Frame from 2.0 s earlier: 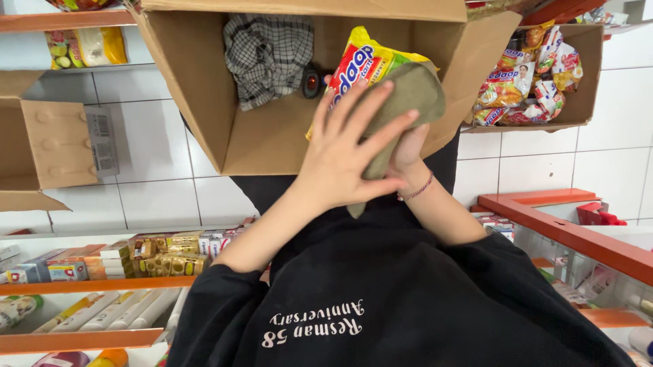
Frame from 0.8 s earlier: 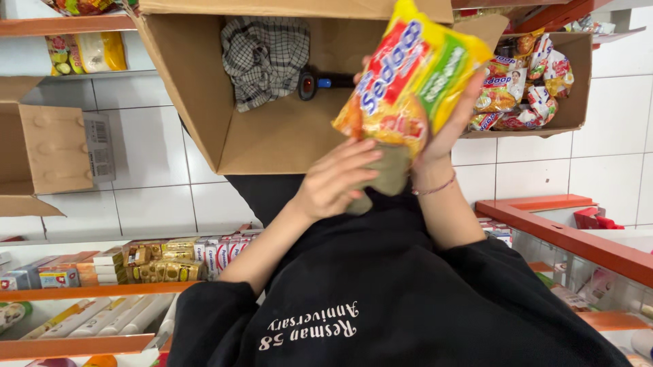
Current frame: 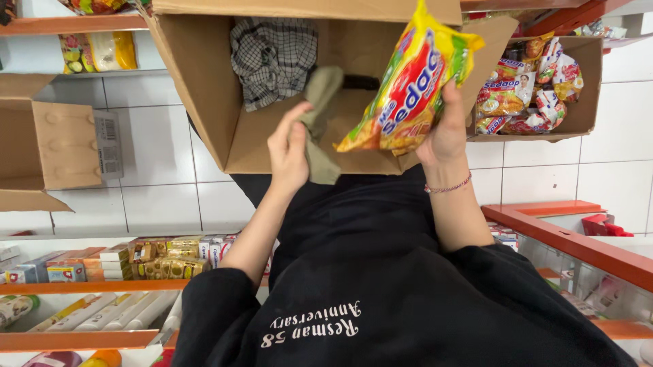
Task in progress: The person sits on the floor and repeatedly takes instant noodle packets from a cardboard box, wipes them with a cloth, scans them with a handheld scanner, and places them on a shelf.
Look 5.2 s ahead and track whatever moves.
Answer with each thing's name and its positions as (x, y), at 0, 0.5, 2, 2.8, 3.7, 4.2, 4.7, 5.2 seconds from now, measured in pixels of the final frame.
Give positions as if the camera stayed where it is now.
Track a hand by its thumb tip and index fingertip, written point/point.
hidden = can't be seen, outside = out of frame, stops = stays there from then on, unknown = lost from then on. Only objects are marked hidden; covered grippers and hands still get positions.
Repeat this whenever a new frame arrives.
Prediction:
yellow Mie Sedaap noodle packet: (410, 90) (374, 132) (478, 83) (412, 99) (398, 97) (439, 86) (387, 103) (395, 86)
olive green cloth: (320, 122) (360, 61) (357, 109) (340, 120) stops
checkered cloth: (272, 59) (272, 59) (272, 59) (338, 63) (375, 139) (362, 128) (337, 114) (376, 135)
left hand: (302, 119)/(311, 103) (378, 129)/(355, 64) (361, 107)/(364, 84) (325, 97)/(305, 82) (398, 173)/(414, 153) (370, 169)/(376, 143) (385, 176)/(331, 120) (423, 189)/(438, 168)
right hand: (450, 83)/(423, 64) (391, 101)/(384, 80) (552, 90)/(501, 32) (444, 89)/(416, 60) (446, 94)/(388, 79) (508, 84)/(433, 41) (437, 87)/(419, 49) (448, 103)/(402, 95)

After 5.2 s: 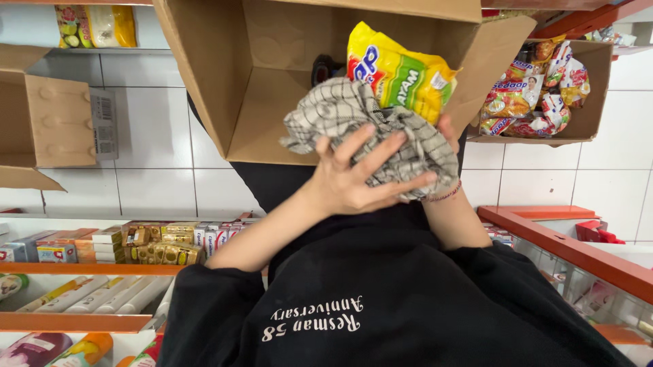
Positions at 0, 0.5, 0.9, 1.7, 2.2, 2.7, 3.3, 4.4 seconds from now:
yellow Mie Sedaap noodle packet: (396, 90) (388, 93) (383, 132) (410, 116) (408, 122) (399, 117) (405, 90) (437, 62)
checkered cloth: (367, 135) (363, 139) (316, 63) (250, 75) stops
black handheld barcode scanner: (324, 70) (324, 70) (324, 70) (341, 72) (317, 52) (288, 100) (304, 128) (423, 174)
left hand: (413, 194)/(429, 175) (401, 182)/(417, 167) (327, 62)/(323, 36) (334, 77)/(312, 68) (320, 73)/(306, 34) (250, 93)/(262, 71) (314, 116)/(317, 109) (387, 201)/(410, 157)
right hand: (447, 112)/(402, 100) (428, 102)/(382, 90) (421, 130)/(370, 100) (427, 115)/(390, 87) (428, 132)/(388, 94) (425, 127)/(395, 106) (418, 124)/(460, 78) (495, 36)/(491, 25)

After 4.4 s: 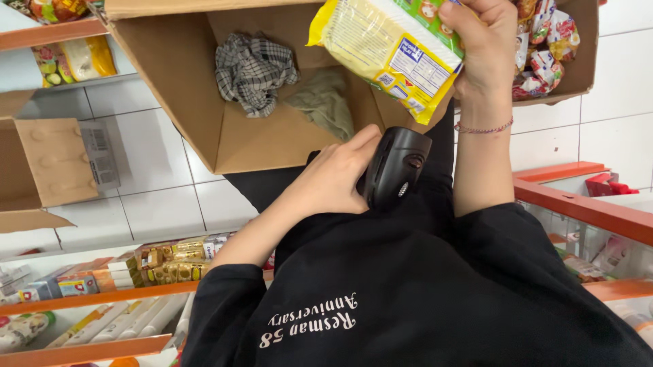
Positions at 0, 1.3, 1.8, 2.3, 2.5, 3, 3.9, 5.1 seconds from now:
yellow Mie Sedaap noodle packet: (393, 46) (345, 78) (333, 70) outside outside hidden hidden hidden
black handheld barcode scanner: (390, 168) (261, 118) stops
left hand: (370, 196)/(384, 148) (385, 168)/(354, 127) (282, 94)/(253, 38) (327, 17)/outside outside unknown
right hand: (445, 8)/outside (396, 91)/(406, 62) (391, 80)/outside outside outside unknown

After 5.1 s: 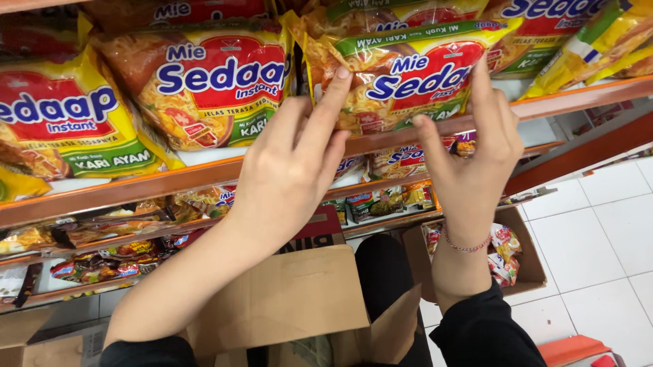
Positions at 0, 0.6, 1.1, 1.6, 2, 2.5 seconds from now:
yellow Mie Sedaap noodle packet: (403, 76) (392, 100) hidden hidden hidden hidden
olive green cloth: (301, 357) (301, 357) (301, 357) (311, 312) (317, 295) (298, 285)
black handheld barcode scanner: outside outside (274, 339) (274, 316) (268, 316) (263, 326)
left hand: (340, 137)/(343, 78) (327, 179)/(326, 133) (298, 320)/(286, 316) (283, 303)/(256, 267) (284, 316)/(248, 287) (279, 329)/(229, 310)
right hand: (416, 115)/(478, 66) (412, 154)/(449, 131) (370, 292)/(373, 279) (321, 318)/(318, 282) (302, 280)/(296, 278) (290, 285)/(288, 274)

